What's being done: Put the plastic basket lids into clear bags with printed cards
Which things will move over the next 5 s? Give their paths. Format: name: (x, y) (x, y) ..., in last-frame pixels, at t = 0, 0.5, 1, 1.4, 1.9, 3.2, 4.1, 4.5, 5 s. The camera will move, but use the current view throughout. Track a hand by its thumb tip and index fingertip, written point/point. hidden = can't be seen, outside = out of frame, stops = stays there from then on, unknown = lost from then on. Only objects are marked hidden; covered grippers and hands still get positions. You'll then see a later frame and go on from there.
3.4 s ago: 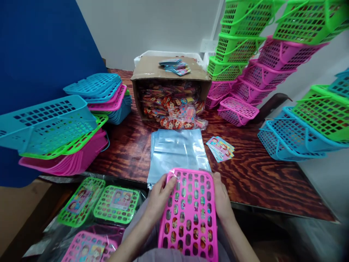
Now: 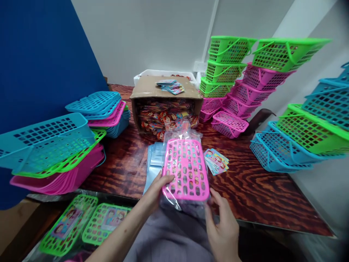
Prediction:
left hand: (174, 177)/(173, 166) (164, 172)/(151, 159) (171, 175)/(173, 170) (180, 209)/(180, 177) (170, 191)/(180, 181) (160, 198)/(161, 180) (189, 186)/(189, 166) (188, 191)/(190, 169) (171, 198)/(180, 196)
right hand: (206, 204)/(208, 189) (216, 194)/(210, 182) unknown

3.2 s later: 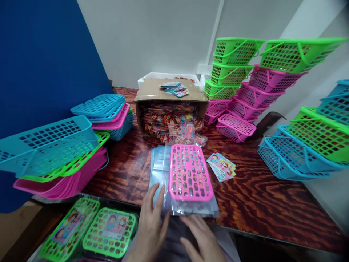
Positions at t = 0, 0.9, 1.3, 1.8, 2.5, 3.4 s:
printed cartoon card: (221, 166) (221, 166) (221, 166) (225, 159) (194, 223) (187, 185)
left hand: (164, 205)/(165, 186) (195, 193)/(195, 172) (194, 199)/(195, 174) (176, 206)/(185, 204) (181, 194)/(179, 194) (180, 194)/(179, 195)
right hand: (186, 232)/(183, 220) (203, 163)/(197, 165) (210, 161)/(207, 168) (231, 156)/(234, 163) (206, 218)/(208, 224) (174, 225)/(181, 200)

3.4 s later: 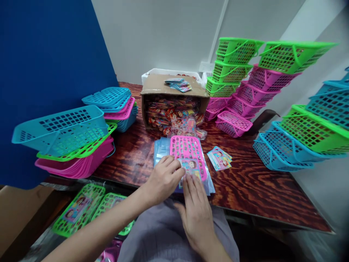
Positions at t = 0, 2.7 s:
pink lidded plastic basket: (188, 156) outside
clear plastic bag: (189, 157) outside
printed cartoon card: (189, 169) outside
left hand: (184, 172)/(183, 174) outside
right hand: (178, 199)/(184, 179) (120, 223)/(123, 215)

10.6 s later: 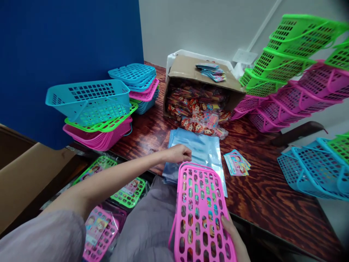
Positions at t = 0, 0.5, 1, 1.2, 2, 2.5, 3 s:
left hand: (190, 160)/(189, 163) (196, 154)/(195, 158) (195, 168)/(195, 166) (192, 165)/(196, 166) (190, 160)/(189, 163) (189, 168)/(189, 169) (187, 191)/(188, 189)

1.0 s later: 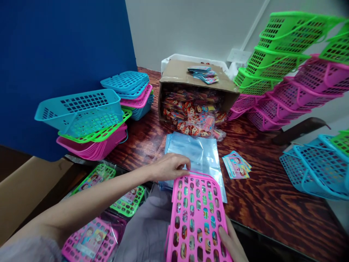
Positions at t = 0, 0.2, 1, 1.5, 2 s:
clear plastic bag: (194, 156) (194, 155) (193, 155) (195, 156) (195, 163)
left hand: (189, 174)/(189, 172) (186, 171)/(190, 172) (184, 166)/(184, 169) (182, 175)/(183, 176) (180, 200)/(182, 198)
right hand: (219, 222)/(215, 208) (227, 207)/(221, 199) (214, 171)/(217, 175) (218, 181)/(218, 184) (219, 201)/(219, 198)

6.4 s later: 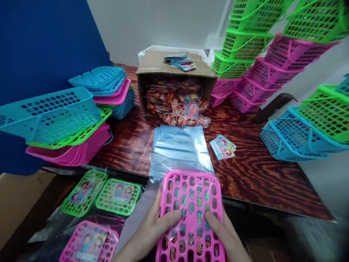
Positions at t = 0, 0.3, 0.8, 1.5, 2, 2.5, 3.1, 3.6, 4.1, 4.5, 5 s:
pink lidded plastic basket: (191, 217) (193, 221) (199, 222) (194, 218) (194, 218) (190, 218) (189, 153) (186, 152) (187, 147) stops
clear plastic bag: (188, 200) (190, 202) (196, 206) (197, 201) (195, 205) (190, 206) (190, 146) (187, 151) (190, 150) (188, 147) (187, 148)
left hand: (181, 209)/(172, 182) (173, 205)/(168, 173) (185, 214)/(184, 183) (179, 206)/(180, 184) (175, 212)/(176, 180) (179, 240)/(178, 195) (180, 153)/(180, 146) (176, 167)/(173, 154) (176, 167)/(185, 169) (173, 160)/(181, 162) (171, 162)/(178, 164)

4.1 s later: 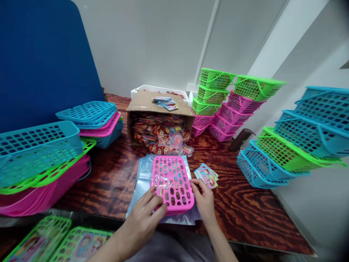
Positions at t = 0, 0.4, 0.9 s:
left hand: (158, 208)/(168, 210) (156, 200)/(164, 202) (154, 202)/(161, 204)

